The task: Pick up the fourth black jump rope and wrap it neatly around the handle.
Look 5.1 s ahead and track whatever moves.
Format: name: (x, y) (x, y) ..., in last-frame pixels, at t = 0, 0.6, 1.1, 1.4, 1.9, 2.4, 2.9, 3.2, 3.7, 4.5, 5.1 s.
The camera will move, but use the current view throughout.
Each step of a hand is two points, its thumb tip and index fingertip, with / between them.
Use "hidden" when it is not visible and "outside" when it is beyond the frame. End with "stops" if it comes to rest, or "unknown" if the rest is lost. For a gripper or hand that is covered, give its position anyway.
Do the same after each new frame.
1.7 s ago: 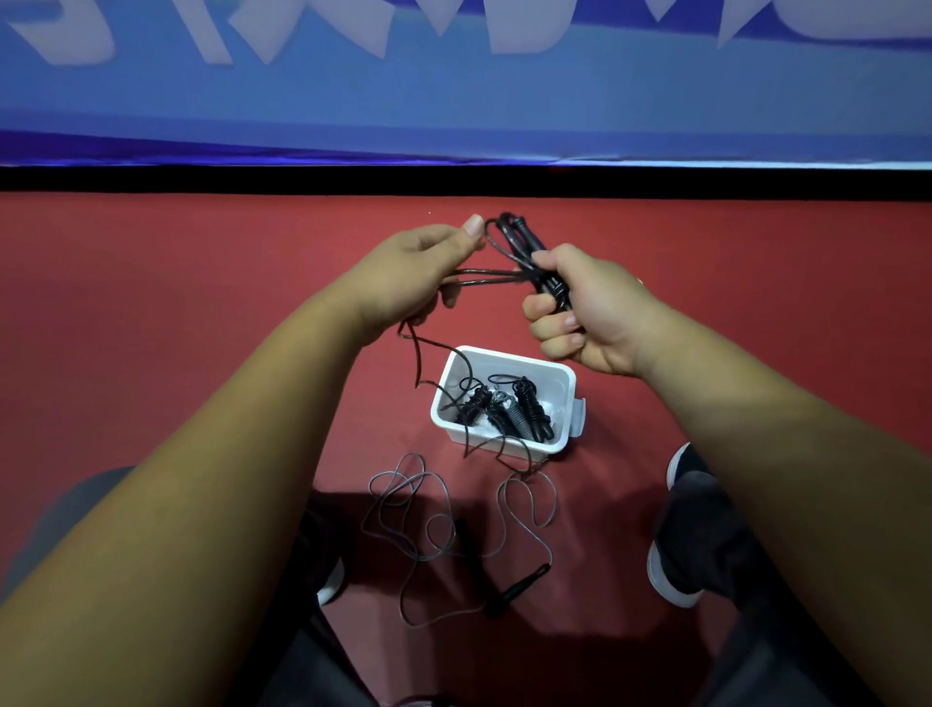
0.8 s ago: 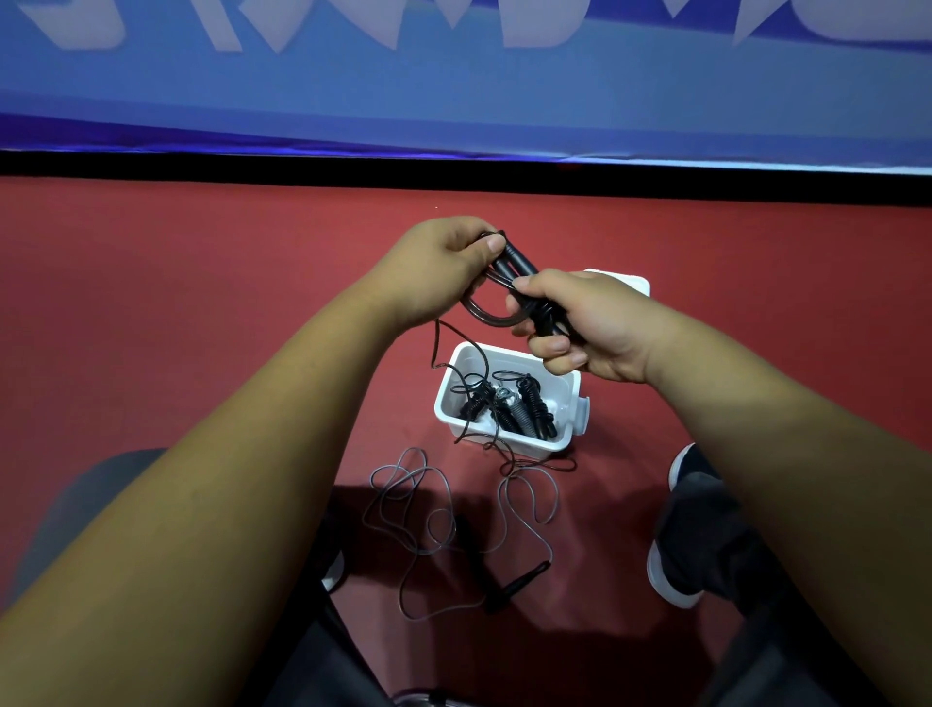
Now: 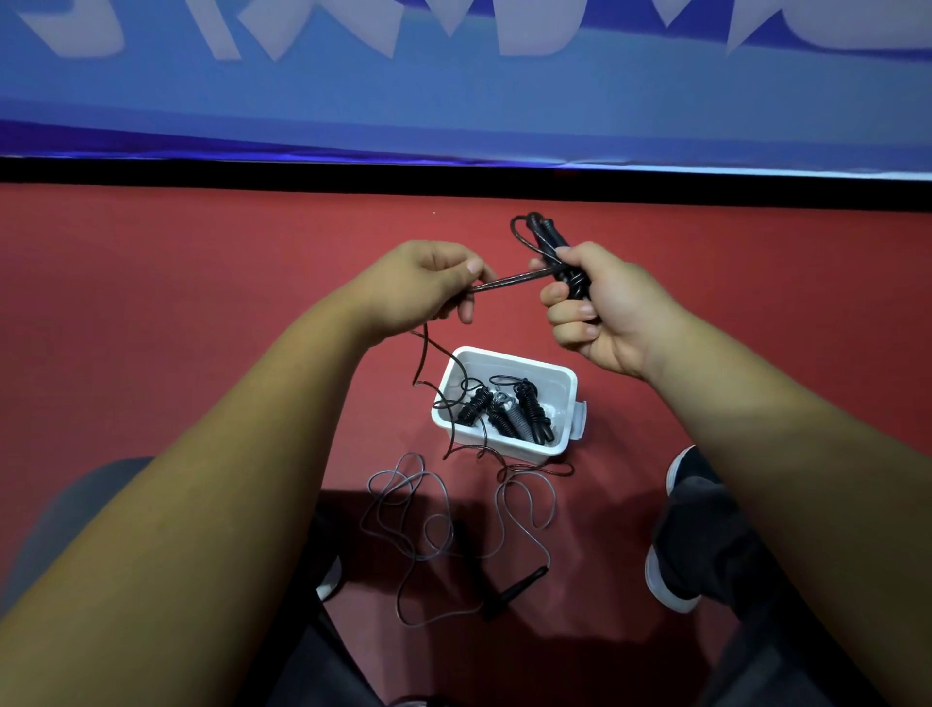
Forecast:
black jump rope: (561, 262) (563, 254) (577, 242) (543, 273) (510, 345) (525, 343) (539, 285) (555, 274) (551, 257) (541, 265) (511, 293)
left hand: (478, 261)/(494, 282) (466, 329)/(485, 321) (459, 333)/(478, 326) (468, 329)/(468, 332) (490, 297)/(497, 294) (495, 315)/(509, 302) (486, 306)/(478, 321) (496, 268)/(511, 279) (469, 327)/(490, 316) (470, 343)/(475, 346) (467, 333)/(469, 342)
right hand: (556, 258)/(536, 267) (546, 245)/(561, 264) (556, 240)/(571, 248) (526, 280)/(535, 282) (514, 387)/(497, 378) (529, 370)/(522, 356) (533, 243)/(519, 287) (552, 248)/(531, 276) (532, 257)/(551, 264) (520, 267)/(522, 223) (492, 310)/(506, 319)

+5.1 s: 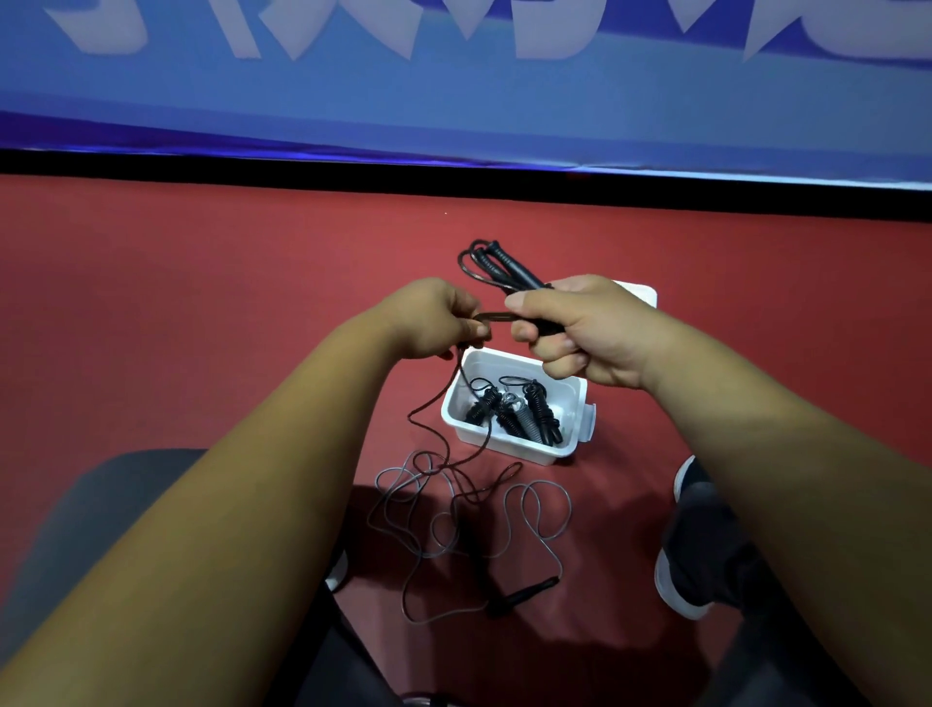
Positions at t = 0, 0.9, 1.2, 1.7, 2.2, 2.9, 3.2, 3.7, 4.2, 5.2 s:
black jump rope: (529, 292) (525, 358) (550, 330) (559, 301) (558, 288) (545, 324) (539, 321) (537, 325) (541, 332) (575, 296)
left hand: (483, 331)/(484, 339) (493, 310)/(508, 301) (475, 334)/(503, 316) (507, 337)/(510, 330) (514, 339)/(505, 339) (501, 280)/(512, 281) (496, 275)/(505, 279) (490, 280)/(496, 286) (493, 287)/(497, 298) (517, 326)/(535, 327)
right hand: (510, 308)/(524, 317) (523, 385)/(532, 375) (541, 353)/(538, 344) (556, 251)/(534, 306) (547, 277)/(548, 287) (533, 327)/(539, 324) (522, 320)/(524, 321) (516, 319)/(515, 332) (518, 325)/(524, 339) (562, 287)/(569, 298)

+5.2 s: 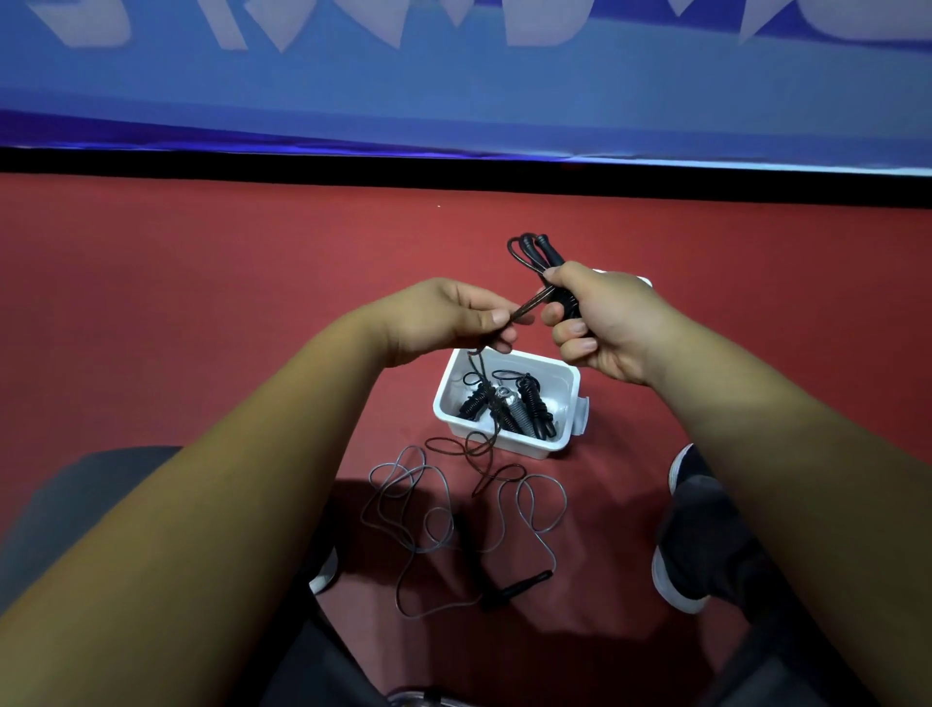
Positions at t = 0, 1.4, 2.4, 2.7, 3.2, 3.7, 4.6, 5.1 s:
black jump rope: (561, 289) (518, 362) (550, 297) (548, 297) (526, 308) (531, 321) (524, 324) (552, 286)
left hand: (502, 320)/(521, 321) (493, 308)/(505, 304) (503, 323)/(492, 334) (477, 337)/(475, 332) (490, 257)/(502, 258) (485, 279)/(499, 276) (480, 279)/(494, 283) (497, 319)/(517, 325)
right hand: (547, 279)/(554, 291) (510, 377)/(508, 381) (539, 265)/(534, 310) (533, 280)/(536, 309) (506, 295)/(516, 321) (505, 306)/(511, 337) (498, 313)/(496, 326) (534, 274)/(545, 294)

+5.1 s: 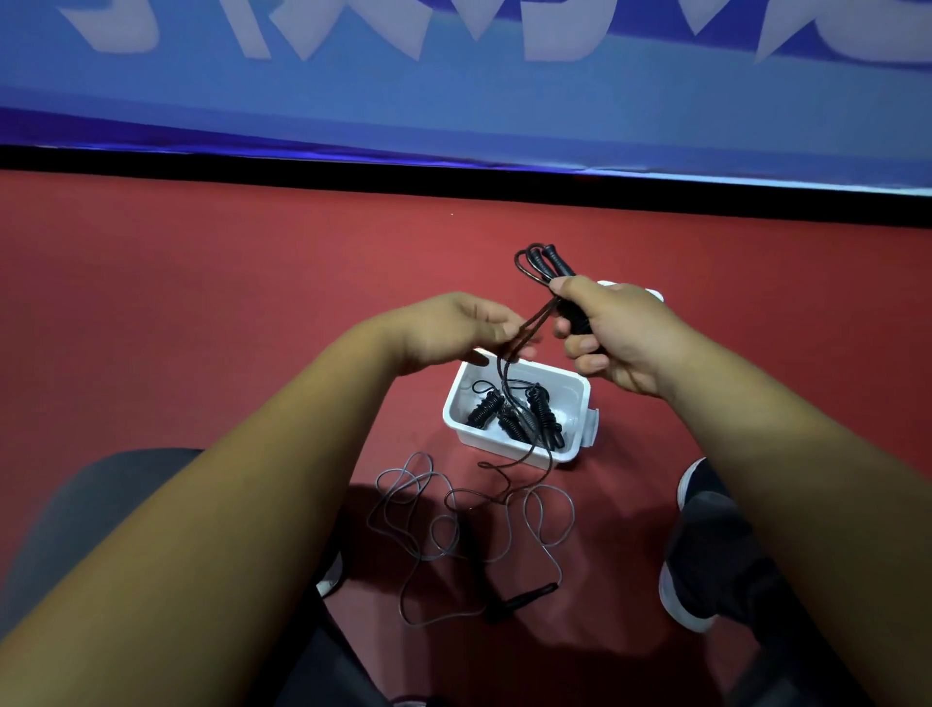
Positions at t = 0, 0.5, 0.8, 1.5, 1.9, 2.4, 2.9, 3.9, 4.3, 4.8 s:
black jump rope: (569, 299) (563, 304) (535, 362) (553, 369) (558, 329) (575, 306) (573, 301) (544, 385) (560, 356) (566, 329)
left hand: (514, 330)/(533, 336) (512, 357)/(524, 350) (498, 348)/(516, 343) (486, 320)/(527, 305) (509, 345)/(505, 346) (530, 312)/(530, 331) (495, 335)/(506, 338) (489, 332)/(527, 303) (494, 339)/(520, 303) (529, 304)/(521, 328)
right hand: (553, 286)/(562, 306) (536, 299)/(550, 312) (522, 372)/(525, 389) (528, 379)/(541, 380) (532, 300)/(548, 338) (567, 271)/(562, 308) (561, 265)/(564, 301) (510, 370)/(511, 392) (535, 311)/(531, 349) (557, 284)/(551, 327)

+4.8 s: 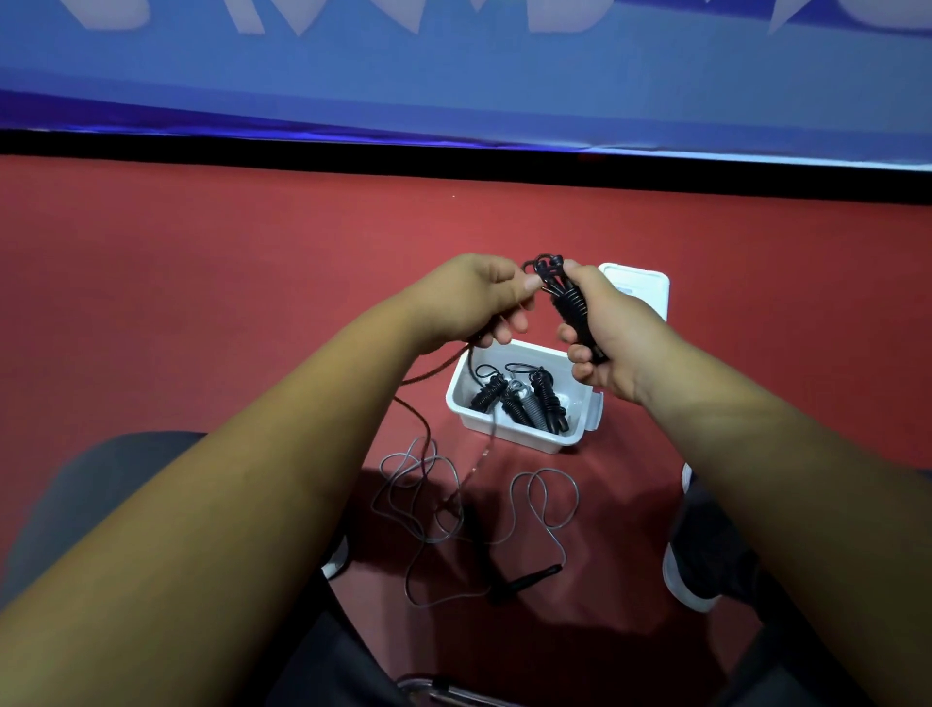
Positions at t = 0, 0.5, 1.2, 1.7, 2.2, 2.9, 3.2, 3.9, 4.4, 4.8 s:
black jump rope: (572, 309) (584, 301) (545, 369) (556, 368) (559, 328) (584, 303) (562, 325) (571, 365) (568, 327) (582, 309)
left hand: (534, 283)/(526, 309) (508, 326)/(525, 313) (486, 333)/(511, 334) (497, 322)/(524, 314) (520, 320)/(492, 322) (514, 308)/(522, 311) (510, 332)/(519, 324) (496, 323)/(520, 312) (513, 318)/(508, 323) (528, 276)/(529, 295)
right hand: (563, 263)/(557, 307) (568, 265)/(568, 295) (513, 340)/(497, 384) (526, 327)/(522, 356) (544, 270)/(538, 318) (562, 263)/(552, 298) (533, 287)/(529, 338) (536, 324)/(534, 351) (550, 261)/(544, 313) (565, 260)/(557, 293)

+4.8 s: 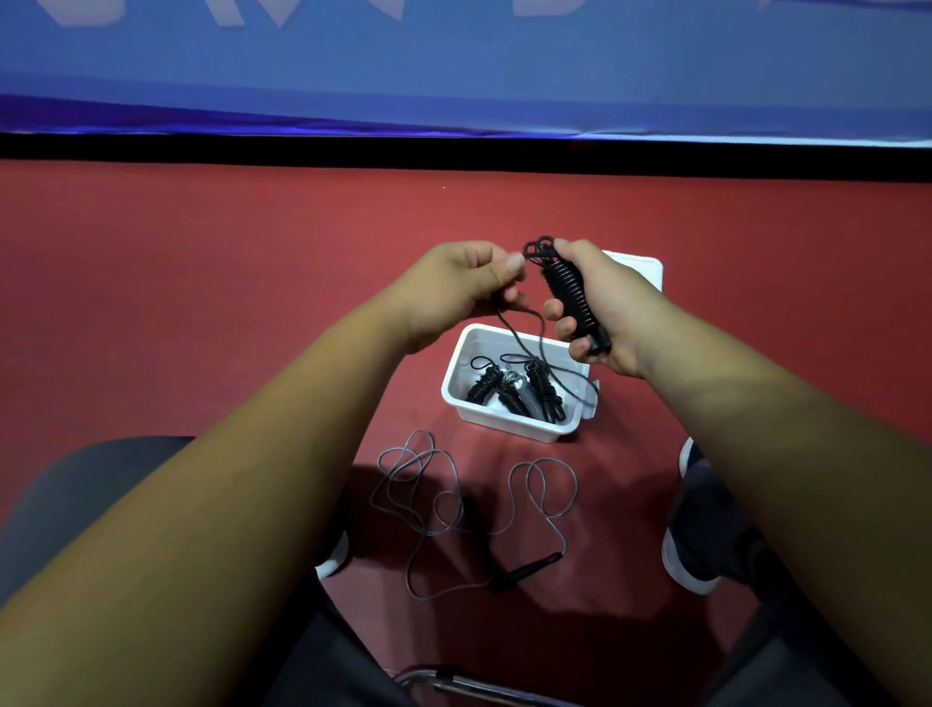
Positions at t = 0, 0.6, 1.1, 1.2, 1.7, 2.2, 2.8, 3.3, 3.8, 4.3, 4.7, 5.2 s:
black jump rope: (572, 296) (558, 313) (545, 381) (540, 395) (551, 368) (562, 329) (570, 313) (564, 308) (544, 361) (538, 365) (546, 353) (547, 353)
left hand: (517, 264)/(518, 283) (500, 308)/(503, 308) (487, 338)/(503, 339) (495, 339)/(507, 338) (509, 311)/(519, 309) (511, 325)/(525, 305) (520, 286)/(514, 314) (494, 320)/(500, 314) (472, 323)/(498, 327) (504, 308)/(514, 299) (504, 294)/(518, 292) (497, 327)/(501, 309)
right hand: (554, 246)/(547, 280) (531, 268)/(524, 319) (497, 349)/(485, 407) (489, 367)/(515, 420) (502, 349)/(518, 364) (541, 264)/(535, 311) (561, 271)/(543, 293) (546, 267)/(530, 310) (508, 327)/(465, 373) (505, 322)/(497, 367) (526, 304)/(506, 347) (527, 298)/(519, 334)

